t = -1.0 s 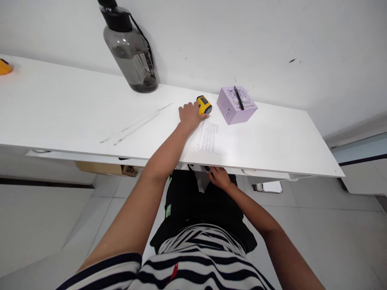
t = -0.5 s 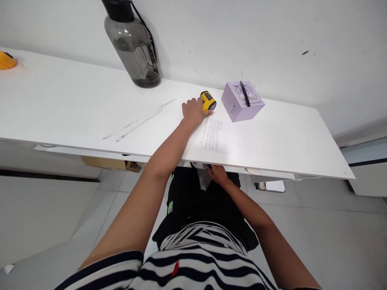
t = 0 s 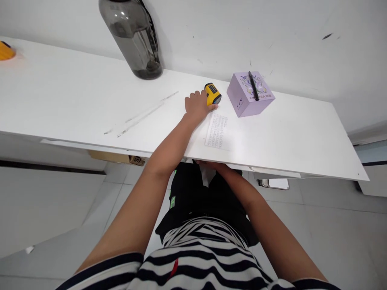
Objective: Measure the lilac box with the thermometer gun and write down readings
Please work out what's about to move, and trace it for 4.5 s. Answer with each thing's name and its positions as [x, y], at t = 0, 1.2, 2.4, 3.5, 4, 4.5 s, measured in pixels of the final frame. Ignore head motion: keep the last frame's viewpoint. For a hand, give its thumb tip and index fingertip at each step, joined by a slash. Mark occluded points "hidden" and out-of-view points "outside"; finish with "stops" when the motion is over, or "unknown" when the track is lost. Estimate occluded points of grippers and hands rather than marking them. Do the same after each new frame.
black pen: [253, 85] [252, 84] [247, 124] stops
right hand: [199, 162]/[200, 157] [245, 80]/[256, 78] [229, 116]/[227, 124] [227, 119]/[229, 129] stops

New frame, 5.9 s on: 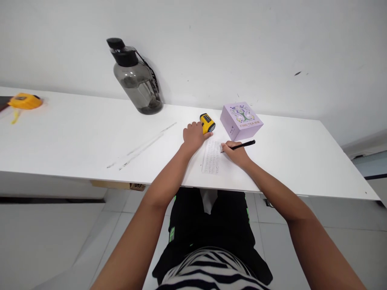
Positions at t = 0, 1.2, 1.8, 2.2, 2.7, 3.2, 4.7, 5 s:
yellow and black thermometer gun: [206, 124] [207, 125] [206, 119] [211, 115] [210, 113] [211, 110] [233, 118] [234, 119]
lilac box: [241, 121] [241, 121] [241, 121] [241, 121] [240, 120] hidden [249, 112] [249, 113]
black pen: [239, 146] [239, 146] [235, 154] [234, 161] stops
left hand: [212, 133]/[202, 128] [213, 134]/[202, 128] [210, 130]/[197, 119] [209, 128]/[204, 116] [210, 123]/[205, 121] [211, 123]/[206, 123] [223, 126]/[227, 126] [222, 126]/[226, 128]
right hand: [222, 145]/[225, 153] [224, 144]/[226, 152] [224, 145]/[220, 141] [228, 137]/[231, 126] [230, 132]/[259, 119] unknown

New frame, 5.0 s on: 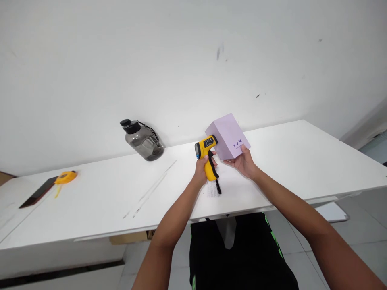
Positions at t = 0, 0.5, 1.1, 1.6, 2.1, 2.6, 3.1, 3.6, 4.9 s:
yellow and black thermometer gun: [206, 151] [206, 150] [205, 151] [205, 152] [193, 153] [194, 156] [190, 160] stops
lilac box: [228, 137] [229, 137] [228, 137] [228, 138] [234, 139] [239, 140] stops
black pen: [218, 184] [218, 184] [218, 184] [218, 184] [218, 184] [218, 184] [219, 179] [225, 178] [223, 170]
left hand: [208, 155]/[215, 154] [208, 154]/[215, 154] [208, 155]/[215, 156] [209, 154]/[214, 153] [202, 155]/[192, 159] [201, 156]/[191, 157] [203, 156]/[199, 150] [215, 163]/[210, 166] [217, 166]/[222, 163]

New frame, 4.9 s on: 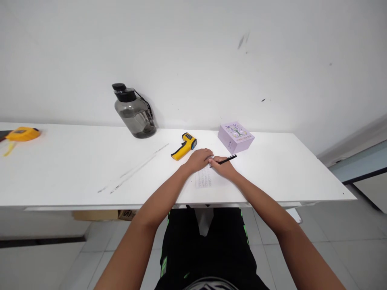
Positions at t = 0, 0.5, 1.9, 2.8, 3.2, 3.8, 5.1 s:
yellow and black thermometer gun: [186, 145] [186, 145] [186, 145] [186, 145] [186, 145] [190, 143] [196, 132]
lilac box: [236, 137] [236, 137] [236, 137] [236, 137] [236, 137] [236, 137] [247, 130]
black pen: [224, 160] [224, 161] [225, 160] [226, 160] [232, 158] [216, 164] [211, 163]
left hand: [209, 159]/[214, 157] [210, 159]/[213, 157] [209, 158]/[213, 157] [209, 158]/[213, 157] [211, 158]/[214, 157] [195, 152]/[184, 141] [194, 133]/[197, 136]
right hand: [210, 160]/[211, 167] [210, 160]/[213, 167] [211, 160]/[215, 167] [212, 159]/[216, 167] [217, 151]/[217, 160] [220, 158]/[216, 151] [254, 138]/[257, 139]

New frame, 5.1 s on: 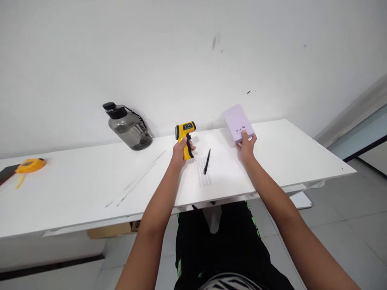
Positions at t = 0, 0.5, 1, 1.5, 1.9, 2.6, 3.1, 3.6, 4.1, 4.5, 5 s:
yellow and black thermometer gun: [185, 135] [199, 140] stops
lilac box: [238, 124] [226, 128] [219, 130] stops
left hand: [186, 136]/[190, 138] [199, 141]/[204, 143] [200, 142]/[204, 145] [200, 142]/[203, 144] [201, 143]/[204, 145] stops
right hand: [244, 131]/[249, 132] [234, 135]/[229, 137] [226, 140]/[224, 138] [225, 141]/[222, 140] [226, 140]/[222, 140] stops

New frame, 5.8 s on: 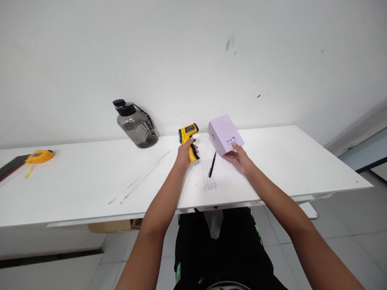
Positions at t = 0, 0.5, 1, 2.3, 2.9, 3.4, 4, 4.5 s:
yellow and black thermometer gun: [188, 136] [185, 136] [198, 140] [194, 146] [188, 150] stops
lilac box: [226, 135] [237, 128] [235, 134] [234, 138] stops
black pen: [212, 164] [212, 164] [212, 164] [214, 165] [217, 158] [232, 161] [227, 163] [228, 161]
left hand: [194, 137]/[195, 141] [192, 140]/[190, 141] [199, 148]/[196, 147] [199, 151]/[189, 146] [205, 150]/[203, 145] [210, 156]/[204, 146] [209, 156]/[205, 148] [209, 156]/[205, 149]
right hand: [233, 142]/[231, 142] [241, 139]/[244, 138] [234, 146]/[250, 132] [220, 159]/[211, 151] [221, 160]/[221, 159] [216, 160]/[213, 159] [213, 164]/[217, 171] [213, 164]/[217, 171]

